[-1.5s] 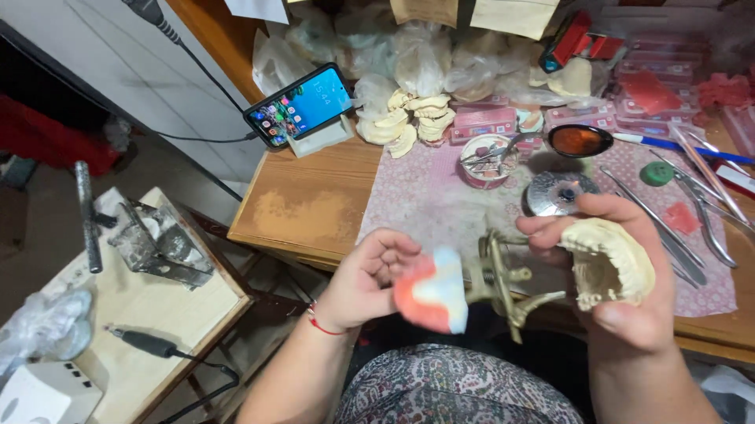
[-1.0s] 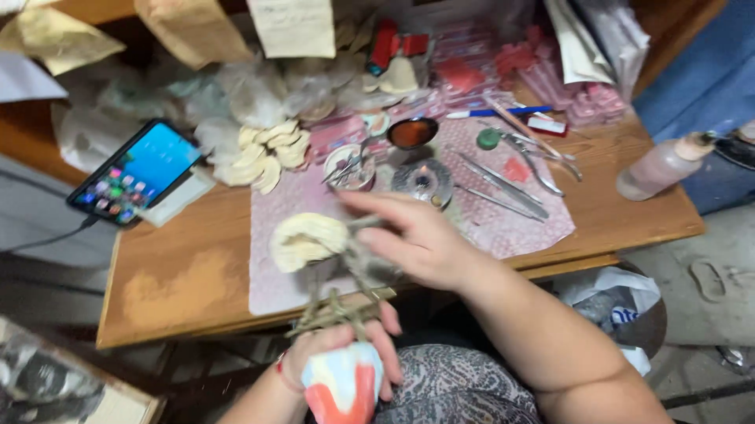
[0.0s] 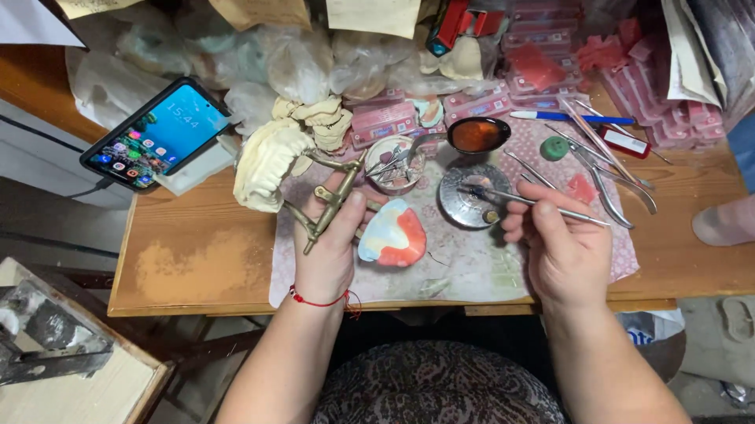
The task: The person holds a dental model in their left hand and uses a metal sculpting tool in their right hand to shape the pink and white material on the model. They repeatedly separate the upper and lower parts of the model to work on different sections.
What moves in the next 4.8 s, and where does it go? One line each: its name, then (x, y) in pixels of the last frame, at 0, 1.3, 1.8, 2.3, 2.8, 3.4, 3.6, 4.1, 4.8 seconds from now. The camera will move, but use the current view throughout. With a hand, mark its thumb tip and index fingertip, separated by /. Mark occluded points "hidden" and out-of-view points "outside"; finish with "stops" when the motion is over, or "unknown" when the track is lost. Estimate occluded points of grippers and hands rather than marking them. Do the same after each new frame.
metal wax sculpting tool: (537, 205) (545, 215) (482, 253) (484, 252) (489, 246) (557, 153) (557, 153) (491, 244) (487, 230)
right hand: (538, 205)/(526, 186) (565, 213)/(543, 214) (511, 258)/(494, 254) (515, 258)/(498, 251) (517, 254)/(504, 245) (576, 146)/(555, 147) (587, 148)/(568, 148) (519, 245)/(500, 239) (515, 233)/(497, 222)

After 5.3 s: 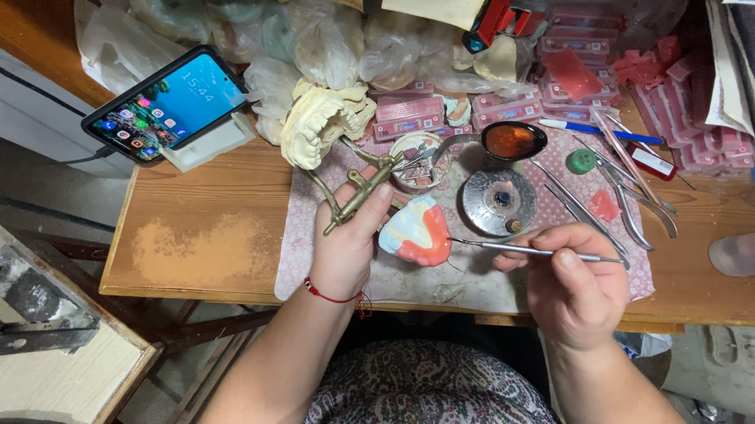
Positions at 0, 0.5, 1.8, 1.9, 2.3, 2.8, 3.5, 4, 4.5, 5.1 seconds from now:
metal wax sculpting tool: (536, 251) (599, 166) (533, 249) (534, 254) (529, 261) (531, 278) (529, 287) (534, 273) (529, 296) (602, 176)
left hand: (388, 189)/(385, 170) (389, 191)/(385, 169) (389, 194)/(383, 170) (388, 194)/(382, 170) (387, 193)/(378, 166) (388, 191)/(384, 158) (383, 189)/(379, 154) (383, 190)/(378, 156) (379, 188)/(373, 151) (372, 184)/(361, 148)
right hand: (558, 257)/(539, 246) (623, 159)/(593, 155) (558, 253)/(532, 242) (557, 255)/(534, 248) (542, 263)/(520, 252) (544, 287)/(517, 273) (555, 302)/(524, 286) (557, 288)/(531, 269) (554, 313)/(522, 296) (630, 175)/(601, 165)

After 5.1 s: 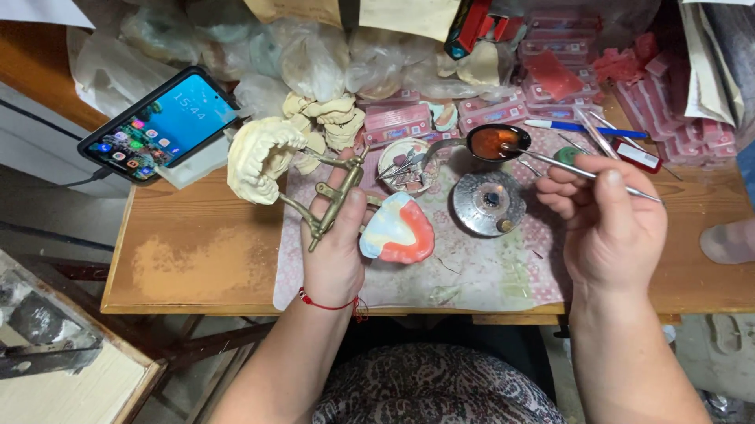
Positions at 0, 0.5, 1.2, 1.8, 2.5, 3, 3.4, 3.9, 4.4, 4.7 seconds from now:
metal wax sculpting tool: (582, 173) (503, 270) (492, 289) (494, 303) (505, 296) (508, 295) (507, 294) (584, 171) (546, 230) (515, 246)
left hand: (360, 192)/(349, 158) (349, 192)/(338, 151) (348, 191)/(338, 151) (349, 191)/(338, 150) (349, 191)/(343, 160) (348, 191)/(343, 160) (349, 190)/(351, 177) (352, 192)/(342, 156) (356, 191)/(347, 155) (358, 191)/(351, 154)
right hand: (607, 171)/(581, 162) (529, 278)/(503, 263) (515, 302)/(490, 285) (512, 315)/(486, 301) (521, 310)/(497, 292) (526, 309)/(503, 293) (525, 307)/(501, 292) (607, 160)/(579, 159) (567, 225)/(540, 220) (543, 246)/(517, 239)

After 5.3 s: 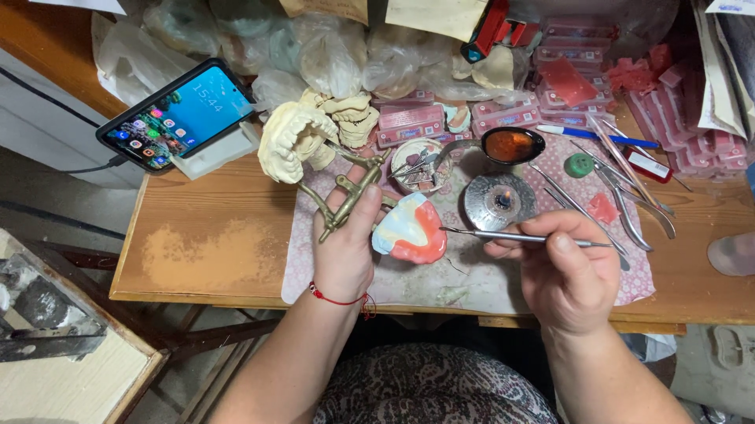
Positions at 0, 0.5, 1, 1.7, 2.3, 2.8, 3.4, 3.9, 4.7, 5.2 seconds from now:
metal wax sculpting tool: (527, 238) (533, 245) (529, 255) (515, 277) (603, 176) (581, 220) (512, 295) (516, 288) (498, 304) (495, 305)
right hand: (555, 240)/(531, 228) (558, 247)/(536, 237) (557, 258)/(532, 249) (542, 284)/(515, 273) (630, 170)/(599, 166) (617, 223)/(581, 215) (535, 308)/(504, 289) (534, 299)/(507, 282) (511, 328)/(485, 298) (508, 327)/(483, 297)

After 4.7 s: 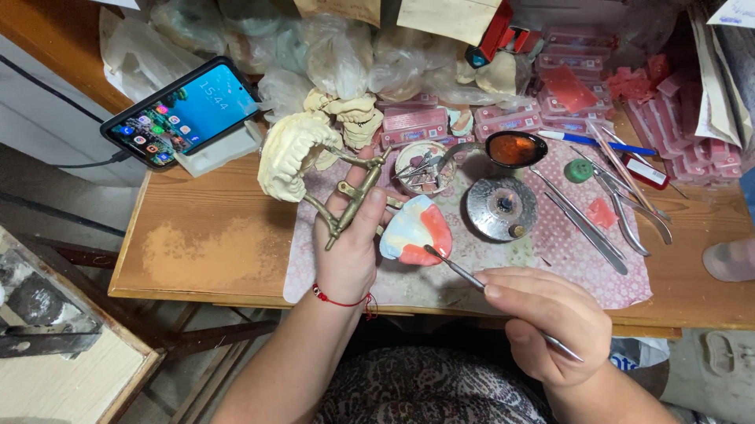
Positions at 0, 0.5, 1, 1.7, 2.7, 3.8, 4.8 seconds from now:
dental model on hinged brass articulator: (355, 201) (355, 203) (357, 201) (356, 201) (358, 202) (354, 209) (361, 221)
metal wax sculpting tool: (503, 302) (500, 302) (506, 301) (516, 288) (612, 189) (579, 242) (568, 244)
left hand: (380, 193)/(369, 152) (380, 193)/(370, 152) (382, 192)/(372, 150) (383, 192)/(374, 150) (384, 192)/(373, 155) (380, 201)/(384, 161) (392, 215)/(396, 175)
right hand: (516, 324)/(490, 296) (513, 324)/(488, 295) (522, 319)/(492, 295) (534, 305)/(505, 283) (630, 189)/(612, 179) (584, 249)/(577, 238) (577, 251)/(587, 230)

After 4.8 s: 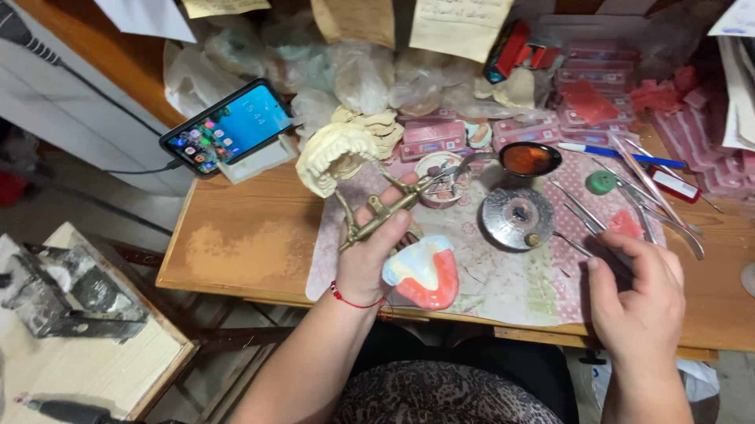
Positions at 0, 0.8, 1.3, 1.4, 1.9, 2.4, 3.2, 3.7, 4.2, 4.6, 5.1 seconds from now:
dental model on hinged brass articulator: (377, 221) (423, 336) (396, 319) (381, 306) (408, 285) (427, 291) (442, 312) (462, 312) (467, 314) (464, 315) (474, 317)
metal wax sculpting tool: (586, 253) (603, 274) stops
left hand: (406, 216)/(412, 181) (416, 355)/(444, 348) (352, 290)/(393, 263) (355, 339)/(330, 277) (395, 278)/(395, 242) (402, 274)/(421, 248) (436, 279)/(443, 261) (435, 279)/(437, 258) (425, 275)/(426, 262) (411, 273)/(414, 265) (444, 266)/(464, 243)
right hand: (596, 261)/(606, 240) (514, 386)/(504, 215) (477, 398)/(488, 285) (461, 380)/(482, 281) (423, 365)/(456, 280) (430, 366)/(479, 294) (431, 389)/(496, 326) (464, 395)/(517, 309) (474, 396)/(517, 304) (478, 396)/(504, 297) (462, 402)/(540, 330)

